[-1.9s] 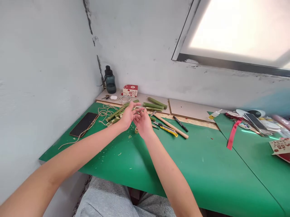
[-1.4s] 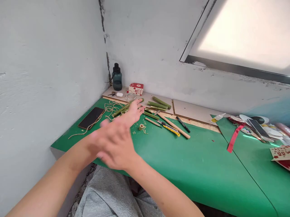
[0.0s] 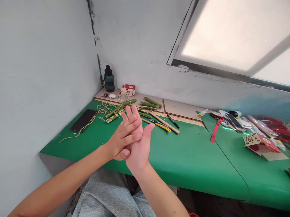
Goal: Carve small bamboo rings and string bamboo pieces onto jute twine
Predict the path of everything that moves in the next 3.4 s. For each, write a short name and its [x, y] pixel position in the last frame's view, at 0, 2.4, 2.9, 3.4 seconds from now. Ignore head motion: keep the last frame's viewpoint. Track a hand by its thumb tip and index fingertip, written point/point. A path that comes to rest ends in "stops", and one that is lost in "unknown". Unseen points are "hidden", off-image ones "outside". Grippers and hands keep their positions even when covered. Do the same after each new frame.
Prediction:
right hand: [143, 126]/[141, 105] [89, 159]/[85, 152] unknown

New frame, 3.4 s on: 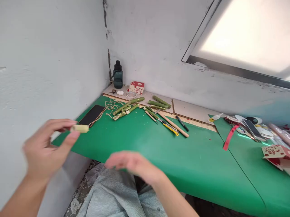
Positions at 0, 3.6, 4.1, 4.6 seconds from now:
short pale bamboo ring: [81, 128] [132, 128] stops

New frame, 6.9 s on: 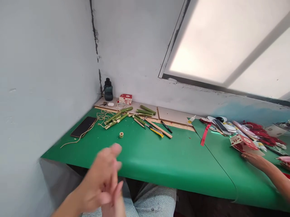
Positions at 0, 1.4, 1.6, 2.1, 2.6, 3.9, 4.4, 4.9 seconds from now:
length of jute twine: [81, 137] [107, 151] [113, 154] [115, 149] [120, 156] hidden [121, 139] [126, 132]
short green bamboo segment: [108, 127] [109, 128] [112, 128] [118, 126] stops
left hand: [106, 191]/[113, 157] [112, 180]/[118, 169] [116, 190]/[122, 173] [123, 180]/[127, 166] [126, 196]/[133, 182] [139, 124]/[143, 114] [115, 128]/[114, 122] [122, 134]/[122, 130]
right hand: [125, 179]/[110, 157] [130, 185]/[129, 174] [113, 191]/[113, 177] outside/[108, 205] [126, 183]/[122, 174] unknown

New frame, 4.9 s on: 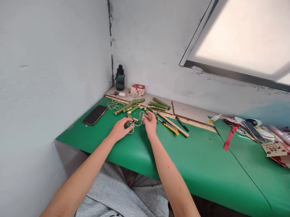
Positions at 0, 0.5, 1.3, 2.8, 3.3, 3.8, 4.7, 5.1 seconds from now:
short pale bamboo ring: [130, 124] [131, 125] [129, 120] [127, 119] [129, 121] [129, 121] [131, 122] [132, 122]
length of jute twine: [137, 125] [137, 128] [131, 127] [133, 129] [134, 130] [132, 131] stops
left hand: [132, 126]/[133, 122] [132, 128]/[133, 126] [131, 122]/[129, 122] [127, 119]/[127, 119] [128, 124]/[129, 121] [128, 123]/[129, 120] [132, 124]/[128, 122] [129, 123]/[130, 121]
right hand: [143, 116]/[145, 112] [138, 116]/[134, 118] [140, 119]/[139, 115] [142, 122]/[143, 116] [137, 123]/[139, 117] [136, 123]/[138, 118] [132, 123]/[137, 117] [133, 123]/[137, 118]

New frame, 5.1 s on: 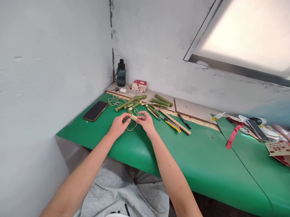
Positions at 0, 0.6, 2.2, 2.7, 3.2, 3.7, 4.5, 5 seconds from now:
short pale bamboo ring: [134, 118] [131, 119] [121, 122] stops
length of jute twine: [132, 129] [132, 133] hidden hidden [102, 133] [115, 141] [126, 152] [120, 155]
right hand: [135, 119]/[138, 114] [134, 121]/[133, 116] [132, 124]/[130, 120] [126, 127]/[123, 118] [135, 120]/[134, 111] [130, 125]/[125, 119] [125, 131]/[123, 129] [131, 123]/[131, 122]

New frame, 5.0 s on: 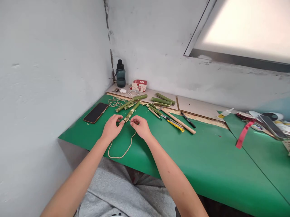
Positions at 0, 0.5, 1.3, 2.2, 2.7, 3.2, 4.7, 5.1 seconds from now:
left hand: [123, 121]/[123, 118] [125, 123]/[127, 116] [125, 122]/[127, 118] [126, 125]/[127, 119] [128, 125]/[125, 120] [127, 125]/[127, 119] [126, 126]/[128, 120] [126, 127]/[128, 120]
right hand: [131, 123]/[131, 122] [132, 123]/[129, 123] [129, 126]/[130, 124] [130, 124]/[133, 125] [130, 123]/[133, 123] [129, 123]/[133, 123] [128, 127]/[128, 117] [129, 128]/[127, 117]

